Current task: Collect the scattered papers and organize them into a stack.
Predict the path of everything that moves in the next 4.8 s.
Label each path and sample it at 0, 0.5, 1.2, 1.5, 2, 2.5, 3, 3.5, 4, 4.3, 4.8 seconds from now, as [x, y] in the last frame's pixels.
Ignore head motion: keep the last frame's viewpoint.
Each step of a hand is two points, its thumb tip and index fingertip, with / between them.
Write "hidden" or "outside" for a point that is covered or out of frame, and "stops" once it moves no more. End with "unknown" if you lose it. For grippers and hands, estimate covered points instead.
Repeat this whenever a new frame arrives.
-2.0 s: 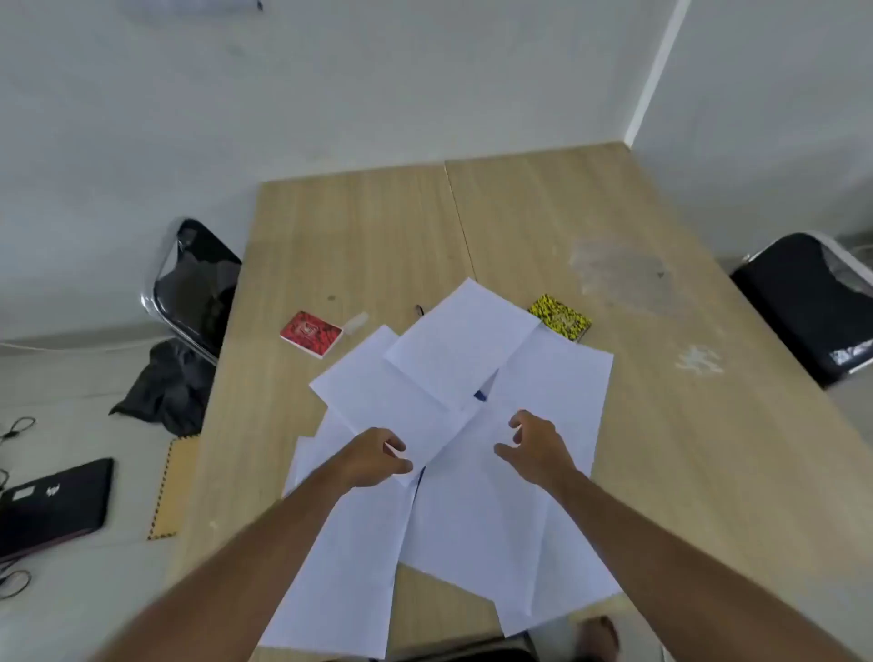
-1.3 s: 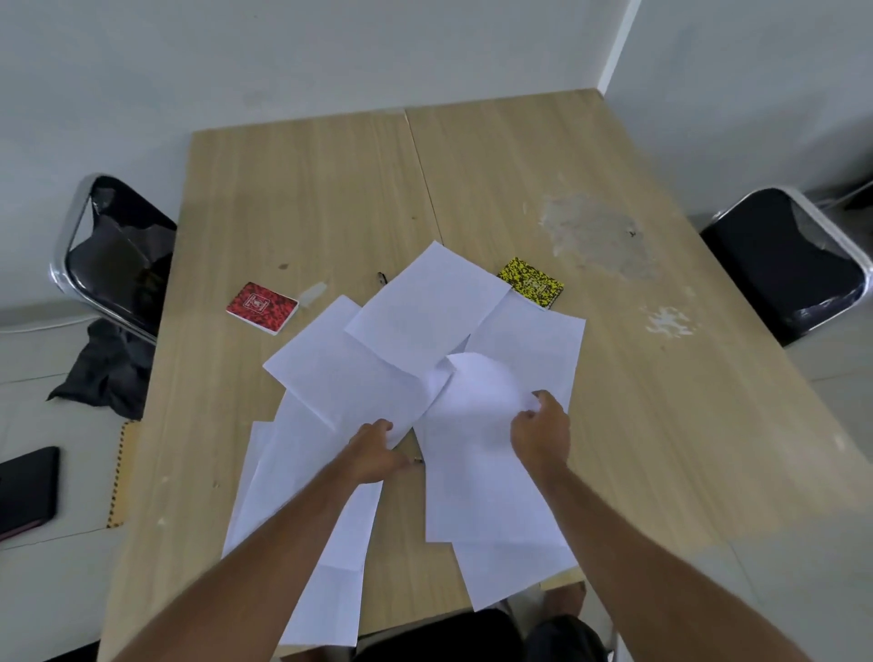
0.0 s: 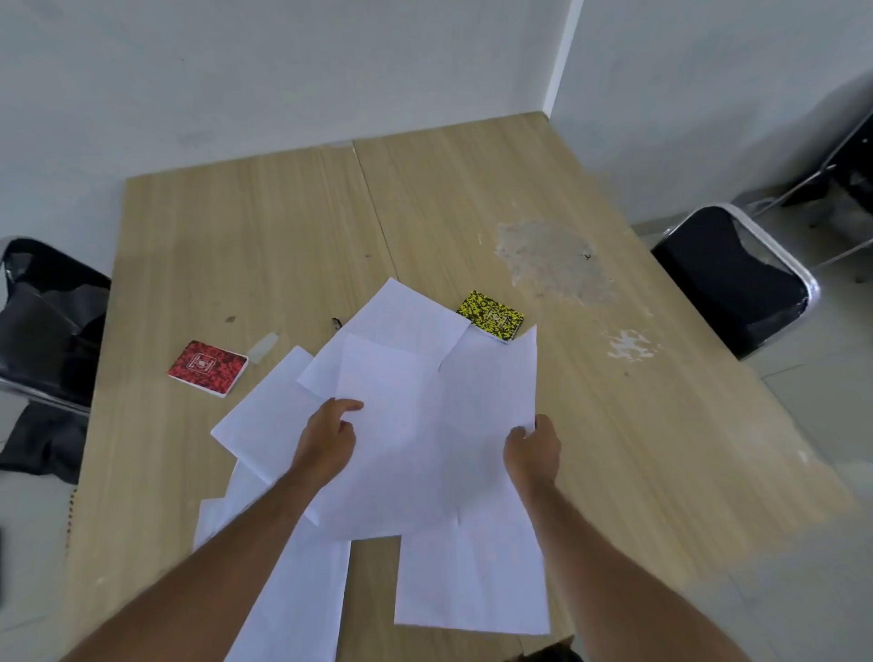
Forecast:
white paper sheet: [385, 440] [399, 420] [383, 462] hidden hidden hidden hidden hidden hidden hidden hidden
white paper sheet: [477, 519] [527, 501] [494, 492] [448, 470] [419, 438] [404, 429] hidden hidden hidden hidden hidden
white paper sheet: [491, 382] [491, 382] [491, 382] [491, 382] [523, 414] [530, 403] [443, 406] [345, 443] [342, 450] [349, 457] [356, 449]
white paper sheet: hidden hidden hidden hidden hidden [466, 403] [466, 403] [466, 403] [456, 442] [462, 460] [486, 518]
left hand: [340, 421]/[360, 404] [348, 397]/[371, 382] [407, 381]/[407, 400] [392, 406]/[391, 381] [360, 410]/[384, 395] [362, 386]/[372, 370] [407, 377]/[393, 378] [291, 429]/[303, 363] [289, 438]/[309, 407] [295, 448]/[312, 416] [309, 440]/[323, 410]
right hand: [524, 434]/[521, 435] [581, 424]/[577, 408] [554, 382]/[543, 380] [519, 381]/[512, 382] [525, 447]/[571, 439] [561, 441]/[560, 437] [481, 434]/[481, 415] [467, 448]/[518, 431] [481, 456]/[516, 446] [497, 455]/[504, 454] [517, 405]/[527, 421]

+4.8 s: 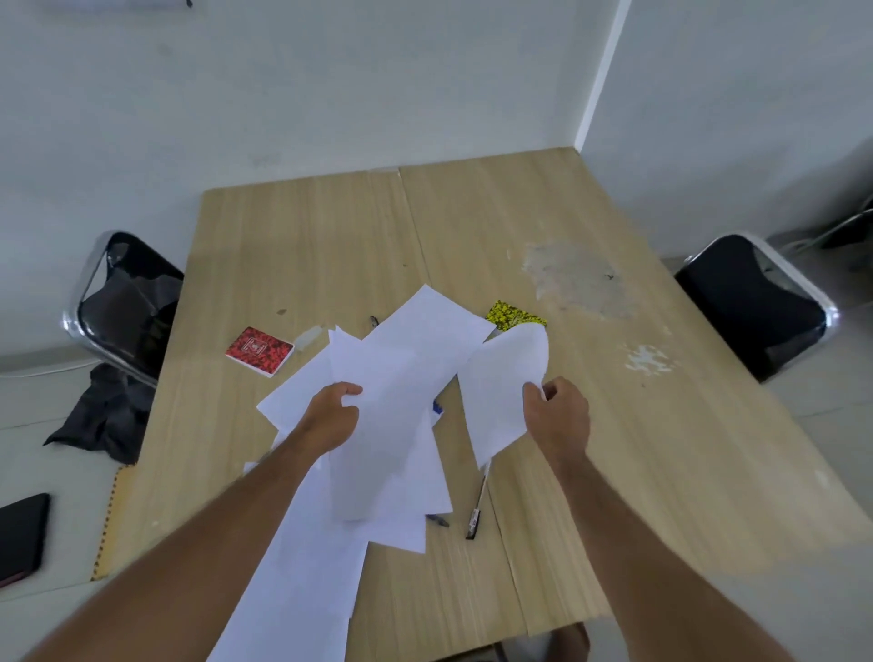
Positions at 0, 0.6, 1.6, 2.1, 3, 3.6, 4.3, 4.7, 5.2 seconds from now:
white paper sheet: [499, 389] [445, 362] [316, 427] [311, 412] hidden hidden hidden hidden hidden
white paper sheet: [428, 336] [428, 336] [428, 336] [410, 330] [366, 377] [261, 460] [252, 463] hidden hidden
white paper sheet: [293, 396] [293, 396] [293, 396] [293, 396] [334, 398] [359, 399] [345, 395] [272, 438] [238, 487]
white paper sheet: [311, 553] [311, 553] [311, 553] [311, 553] [311, 553] [311, 553] [311, 553] [311, 553] [350, 483]
left hand: [347, 409]/[359, 386] [411, 333]/[422, 356] [316, 420]/[318, 398] [296, 426]/[298, 401] [325, 374]/[322, 395] [231, 455]/[195, 423] [222, 453]/[229, 426] [261, 434]/[261, 423] [184, 484]/[202, 452]
right hand: [534, 391]/[542, 406] [522, 380]/[532, 393] [395, 446]/[397, 418] [415, 375]/[434, 381] [436, 404]/[421, 396] [378, 443]/[429, 404] [406, 388]/[400, 382] [302, 508]/[291, 499] [360, 480]/[400, 453]

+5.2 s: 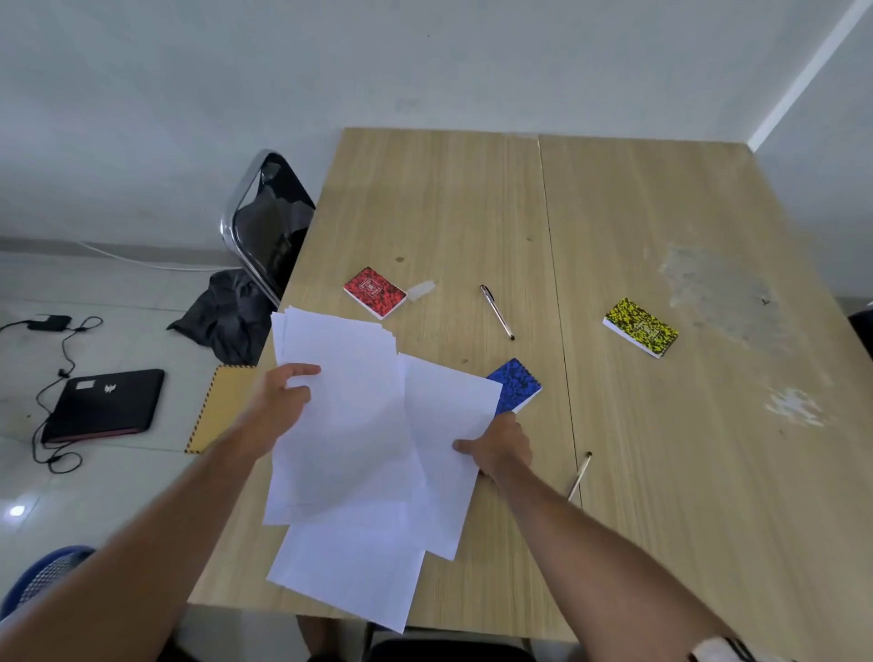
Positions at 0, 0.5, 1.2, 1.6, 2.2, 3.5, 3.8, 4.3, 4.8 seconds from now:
white paper sheet: [447, 444] [473, 415] [371, 405] [315, 420] [331, 407] hidden hidden hidden hidden
white paper sheet: [352, 562] [352, 562] [352, 562] [379, 534] [390, 529] [496, 367] [503, 377] [464, 370] [533, 309]
left hand: [302, 400]/[321, 375] [307, 387]/[331, 361] [329, 371]/[322, 343] [272, 401]/[295, 376] [287, 395]/[313, 356] [459, 305]/[462, 286] [465, 317]/[451, 266] [418, 328]/[432, 329] [476, 309]/[482, 286]
right hand: [452, 443]/[494, 429] [526, 398]/[515, 390] [440, 383]/[435, 381] [428, 466]/[441, 417] [445, 445]/[454, 435] [568, 270]/[567, 256] [540, 305]/[513, 332] [531, 344]/[492, 354] [592, 338]/[590, 313]

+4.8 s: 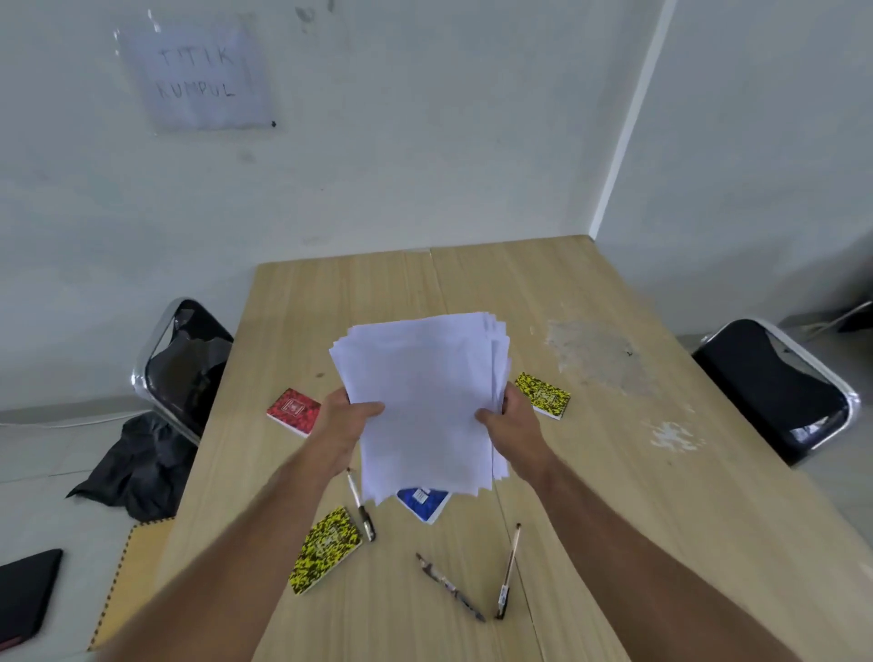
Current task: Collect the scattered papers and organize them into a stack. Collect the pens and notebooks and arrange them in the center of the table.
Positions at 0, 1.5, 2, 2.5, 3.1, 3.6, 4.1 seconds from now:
white paper sheet: [423, 405] [532, 426] [590, 531] [602, 529] stops
stack of white papers: [423, 405] [530, 428] [589, 532] [602, 529] stops
dark patterned pen: [450, 587] [450, 587] [450, 587] [450, 587] [463, 589] [473, 569] [474, 564]
clear pen with black cap: [509, 571] [509, 571] [509, 571] [509, 571] [494, 565] [495, 537] [487, 550]
pen with black grip: [360, 505] [360, 505] [360, 505] [360, 505] [360, 505] [360, 505] [360, 484]
left hand: [382, 412]/[385, 392] [486, 423]/[487, 412] [550, 528]/[549, 517] [511, 525]/[510, 507] [453, 572]/[428, 564] [474, 561]/[457, 550] [389, 496]/[377, 493]
right hand: [482, 418]/[476, 397] [594, 436]/[589, 414] [636, 524]/[636, 491] [553, 513]/[556, 519] [509, 538]/[504, 542] [489, 568]/[499, 578] [445, 502]/[449, 507]

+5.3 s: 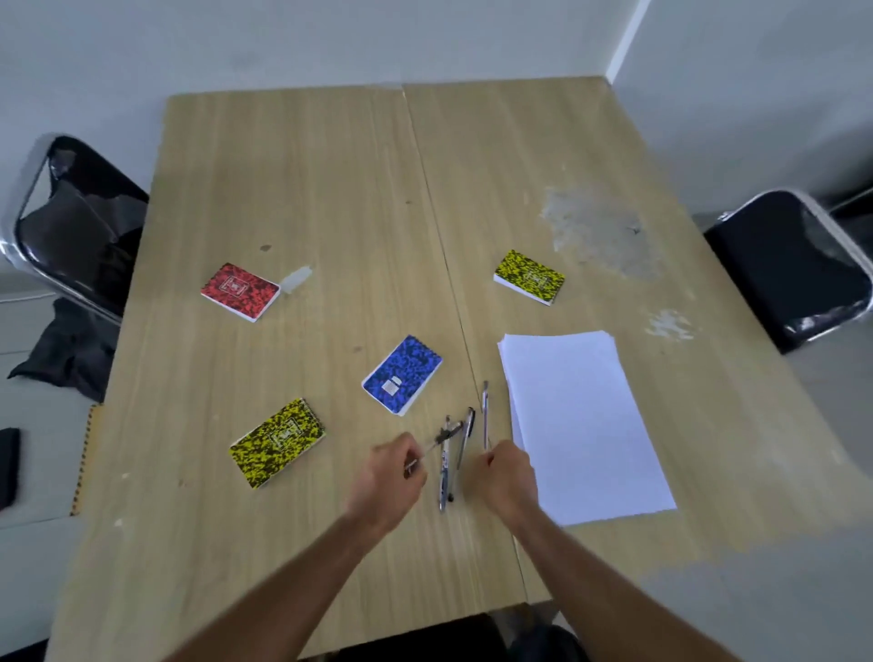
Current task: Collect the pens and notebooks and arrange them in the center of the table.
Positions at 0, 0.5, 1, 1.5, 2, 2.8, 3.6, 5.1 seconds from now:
yellow patterned notebook: [529, 277] [529, 277] [529, 277] [529, 277] [529, 277] [529, 277] [529, 277] [437, 277]
yellow patterned notebook: [277, 442] [277, 442] [277, 442] [293, 430] [322, 392] [381, 332] [397, 333] hidden
blue patterned notebook: [401, 374] [401, 374] [401, 374] [395, 378] [409, 364] [429, 327] [425, 350] [435, 364]
dark patterned pen: [443, 471] [443, 471] [454, 449] [453, 464] stops
clear pen with black cap: [486, 416] [477, 445] [466, 444] [467, 460] stops
pen with black grip: [432, 446] [432, 445] [442, 444] [444, 467] stops
left hand: [417, 468]/[416, 466] [427, 478]/[422, 489] [452, 473]/[434, 483] [307, 480]/[285, 401] [335, 418]/[302, 387] [396, 330]/[378, 321] [409, 338]/[417, 329] [259, 300]/[271, 279]
right hand: [489, 461]/[487, 466] [485, 487]/[482, 491] [474, 462]/[476, 470] [417, 393]/[387, 352] [425, 394]/[430, 347] [440, 288]/[434, 293] [431, 313]/[446, 324] [449, 260]/[453, 249]

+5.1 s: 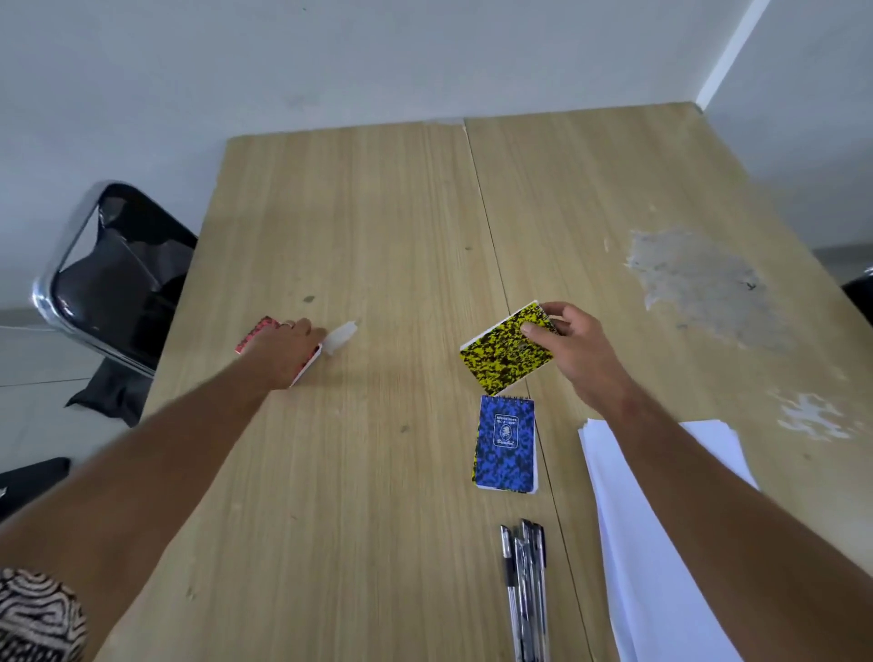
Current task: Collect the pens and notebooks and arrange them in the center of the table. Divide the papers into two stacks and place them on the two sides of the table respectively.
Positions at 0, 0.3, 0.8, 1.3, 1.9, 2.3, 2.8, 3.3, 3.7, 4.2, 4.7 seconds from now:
white paper sheet: [668, 546] [668, 546] [668, 546] [668, 546] [711, 579] [705, 587] [715, 592] [744, 578] [571, 528] [357, 547] [363, 560]
red patterned notebook: [273, 348] [289, 361] [476, 419] [507, 433] [507, 436] [507, 436] [507, 436] [507, 436] [505, 435] [502, 433] [510, 423]
yellow patterned notebook: [507, 349] [512, 419] [500, 436] stops
left hand: [297, 362]/[313, 336] [293, 392]/[294, 356] [469, 394]/[471, 395] [510, 422]/[473, 419] [600, 466]/[583, 425] [612, 445]/[602, 455] [597, 448]/[593, 413] [680, 444]/[673, 466] [540, 445]/[537, 436] [328, 494]/[331, 491] [332, 505]/[282, 461]
right hand: [523, 330]/[529, 315] [504, 377]/[491, 380] [543, 399]/[544, 387] [542, 446]/[548, 453] [630, 460]/[634, 429] [653, 435]/[644, 437] [680, 439]/[657, 426] [703, 407]/[681, 405] [566, 375]/[567, 353] [479, 459]/[525, 434] [477, 466]/[526, 449]

